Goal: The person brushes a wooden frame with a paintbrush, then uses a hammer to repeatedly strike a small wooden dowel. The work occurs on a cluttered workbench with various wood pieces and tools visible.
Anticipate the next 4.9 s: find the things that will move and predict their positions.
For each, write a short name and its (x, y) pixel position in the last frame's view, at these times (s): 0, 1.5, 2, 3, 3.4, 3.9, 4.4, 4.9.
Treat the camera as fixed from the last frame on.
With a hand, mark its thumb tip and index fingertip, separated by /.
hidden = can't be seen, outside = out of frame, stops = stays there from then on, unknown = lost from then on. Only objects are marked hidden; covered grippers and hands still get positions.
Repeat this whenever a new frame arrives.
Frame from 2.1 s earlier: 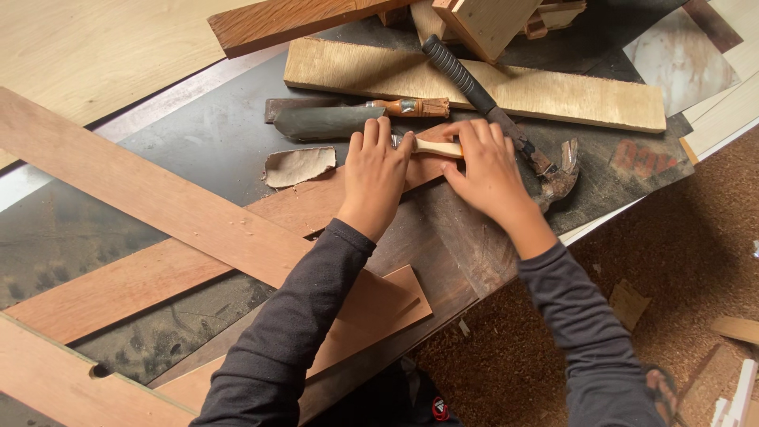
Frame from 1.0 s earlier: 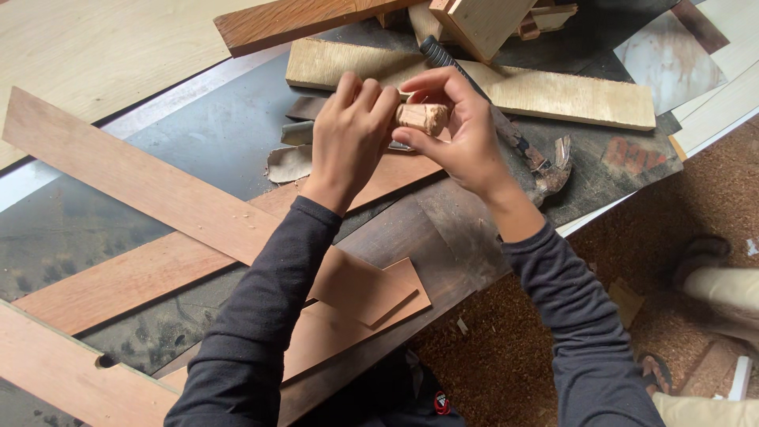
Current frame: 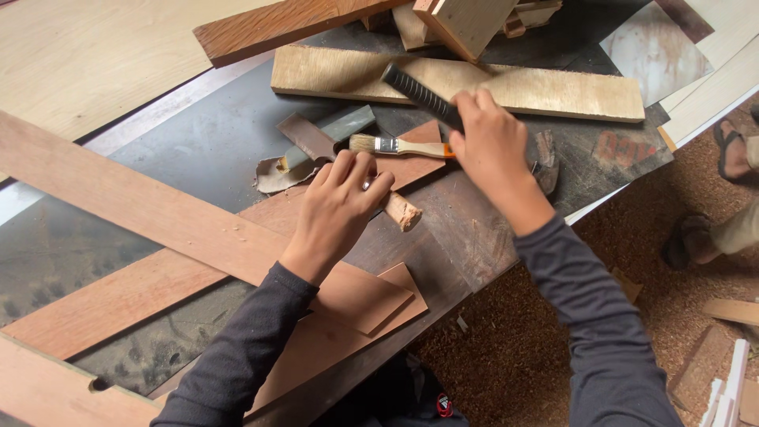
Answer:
wood-handled chisel: (352, 173) (349, 184) (347, 180) (279, 231) (217, 287) (196, 323) (189, 355) outside
claw hammer with black grip: (480, 130) (492, 226) (506, 238) (476, 236) (433, 245) (401, 266) (385, 281) (361, 299)
left hand: (377, 186)/(378, 178) (367, 226)/(366, 184) (375, 207)/(354, 174) (301, 268)/(277, 224) (186, 310)/(238, 262) (218, 339)/(202, 295) (228, 356)/(196, 324) (63, 411)/(11, 400)
right hand: (455, 133)/(459, 110) (461, 239)/(462, 243) (484, 264)/(487, 253) (482, 278)/(463, 236) (429, 301)/(422, 264) (399, 323)/(391, 284) (382, 340)/(379, 305) (357, 361)/(354, 326)

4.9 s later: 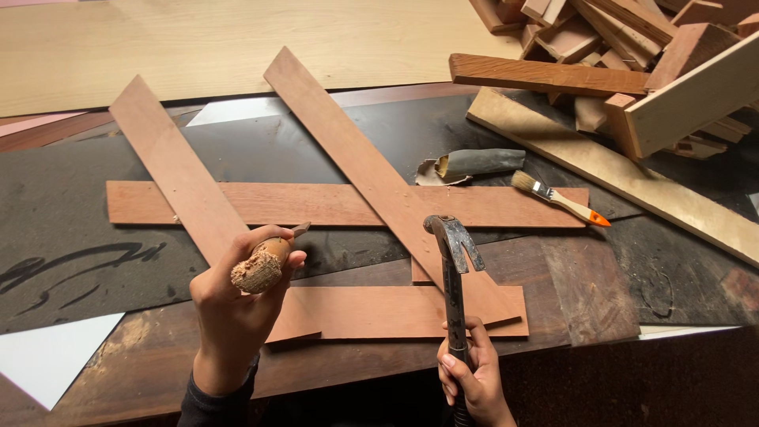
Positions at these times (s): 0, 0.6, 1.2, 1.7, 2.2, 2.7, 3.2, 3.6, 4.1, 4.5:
wood-handled chisel: (273, 253) (239, 282) (265, 291) (294, 284) (321, 289) (321, 278) (314, 279) (312, 275) (311, 273) (309, 269)
claw hammer with black grip: (454, 308) (423, 313) (403, 327) (409, 317) (452, 368) (441, 361) (493, 376) (446, 349) (435, 343) (428, 344)
left hand: (304, 255)/(285, 232) (266, 285)/(248, 259) (271, 287)/(264, 270) (304, 286)/(285, 265) (326, 284)/(310, 270) (324, 277)/(308, 261) (321, 277)/(303, 262) stops
right hand: (443, 353)/(445, 324) (415, 363)/(417, 334) (398, 377)/(398, 343) (406, 383)/(397, 354) outside/(420, 383) (439, 426)/(423, 391) outside/(453, 399) (441, 420)/(421, 388) (428, 413)/(417, 387) (421, 413)/(413, 387)

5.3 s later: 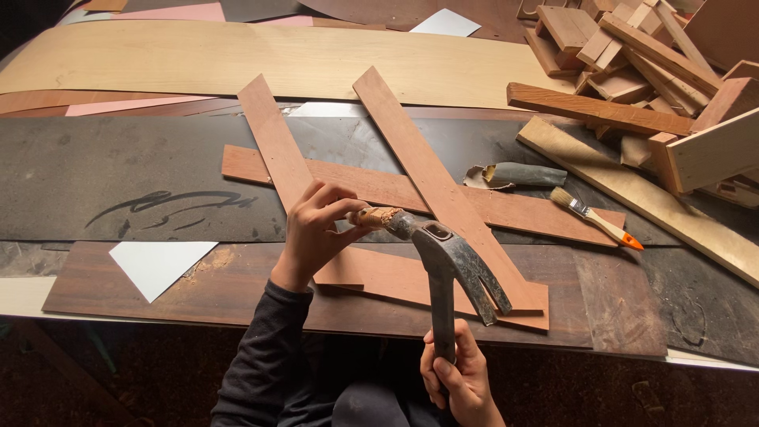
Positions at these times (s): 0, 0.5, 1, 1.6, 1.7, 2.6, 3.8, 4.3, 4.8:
claw hammer with black grip: (442, 299) (446, 297) (432, 294) (454, 302) (467, 314) (438, 298) (428, 306) (450, 302) (434, 305)
right hand: (439, 353)/(429, 339) (437, 352)/(430, 335) (427, 346)/(421, 329) (441, 359)/(434, 339) (446, 365)/(438, 342) (431, 353)/(425, 334) (422, 353)/(416, 336) (447, 353)/(437, 335) (430, 354)/(422, 335)

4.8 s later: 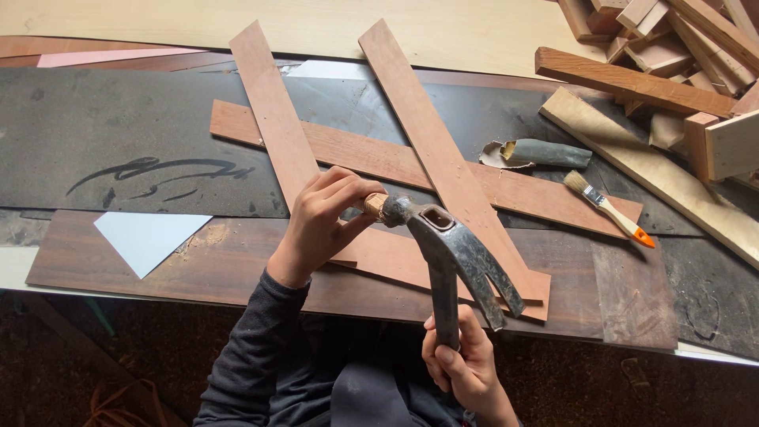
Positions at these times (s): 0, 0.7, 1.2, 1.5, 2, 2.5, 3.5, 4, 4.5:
wood-handled chisel: (374, 206) (354, 195) (301, 182) (295, 180) (310, 187) (331, 183) (348, 187) (355, 184) (357, 185)
claw hammer with black grip: (445, 292) (451, 289) (472, 258) (462, 257) (483, 259) (491, 258) (482, 267) (435, 283) (434, 288)
left hand: (383, 215)/(379, 191) (364, 202)/(360, 177) (329, 193)/(321, 171) (324, 189)/(316, 168) (339, 193)/(329, 168) (359, 186)/(349, 164) (364, 187)/(361, 169) (371, 193)/(368, 167) (373, 197)/(367, 171)
right hand: (440, 344)/(431, 323) (439, 342)/(431, 323) (457, 289)/(460, 280) (454, 281)/(454, 263) (476, 282)/(472, 274) (480, 281)/(477, 276) (469, 304)/(464, 291) (432, 338)/(422, 313) (428, 338)/(422, 312)

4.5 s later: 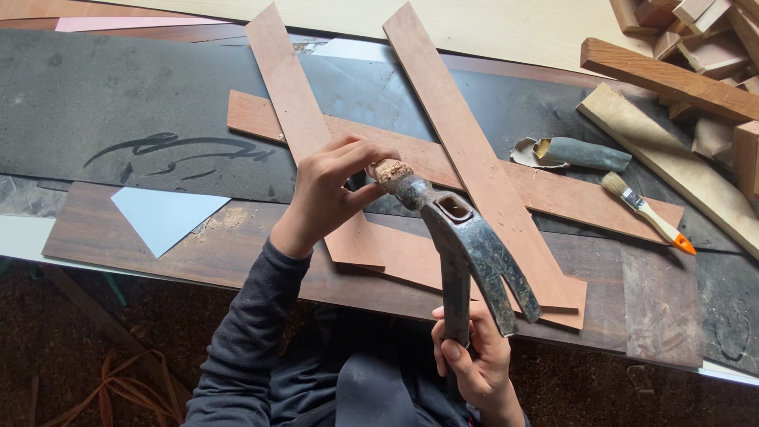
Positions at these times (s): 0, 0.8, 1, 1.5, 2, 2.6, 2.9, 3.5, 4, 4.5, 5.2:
wood-handled chisel: (382, 173) (391, 199) (398, 203) (394, 195) (400, 190) (406, 189) (407, 187) (425, 192) (429, 191) stops
claw hammer with black grip: (455, 287) (468, 310) (471, 316) (460, 313) (470, 317) (469, 308) (475, 307) (525, 322) (503, 312) (491, 302) (493, 299)
left hand: (398, 187)/(393, 159) (409, 205)/(404, 183) (427, 210)/(414, 190) (421, 198)/(405, 179) (422, 201)/(413, 179) (426, 202)/(421, 178) (429, 201)/(430, 176) (446, 202)/(448, 185) (445, 198)/(450, 181) (449, 193)/(449, 178) (449, 200)/(452, 180)
right hand: (447, 339)/(441, 311) (453, 356)/(451, 332) (454, 359)/(451, 335) (449, 355)/(444, 330) (458, 359)/(452, 332) (455, 350)/(447, 332) (460, 345)/(454, 329) (500, 363)/(482, 343) (488, 353)/(467, 337) (481, 343)/(461, 330) (478, 339)/(460, 329)

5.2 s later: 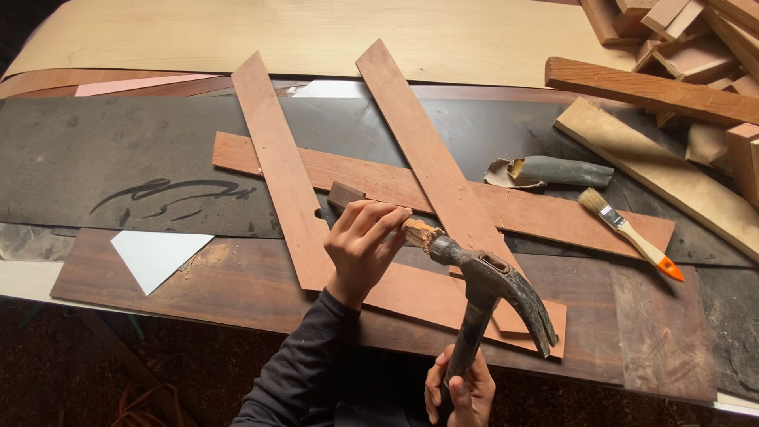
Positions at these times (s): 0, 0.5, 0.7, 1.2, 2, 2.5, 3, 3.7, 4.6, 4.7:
claw hammer with black grip: (473, 326) (468, 323) (509, 340) (479, 320) (485, 322) (474, 321) (476, 325) (472, 318) (504, 285) (505, 283)
frame of reddish wooden slats: (385, 184) (385, 184) (385, 184) (385, 184) (385, 184) (385, 184) (385, 184) (385, 184) (371, 181) (370, 180)
right hand: (455, 369)/(442, 358) (452, 366)/(439, 356) (483, 385)/(467, 369) (463, 362)/(444, 355) (469, 363)/(452, 353) (453, 364)/(439, 355) (458, 364)/(442, 355) (455, 366)/(439, 355) (497, 324)/(480, 309) (497, 321)/(480, 305)

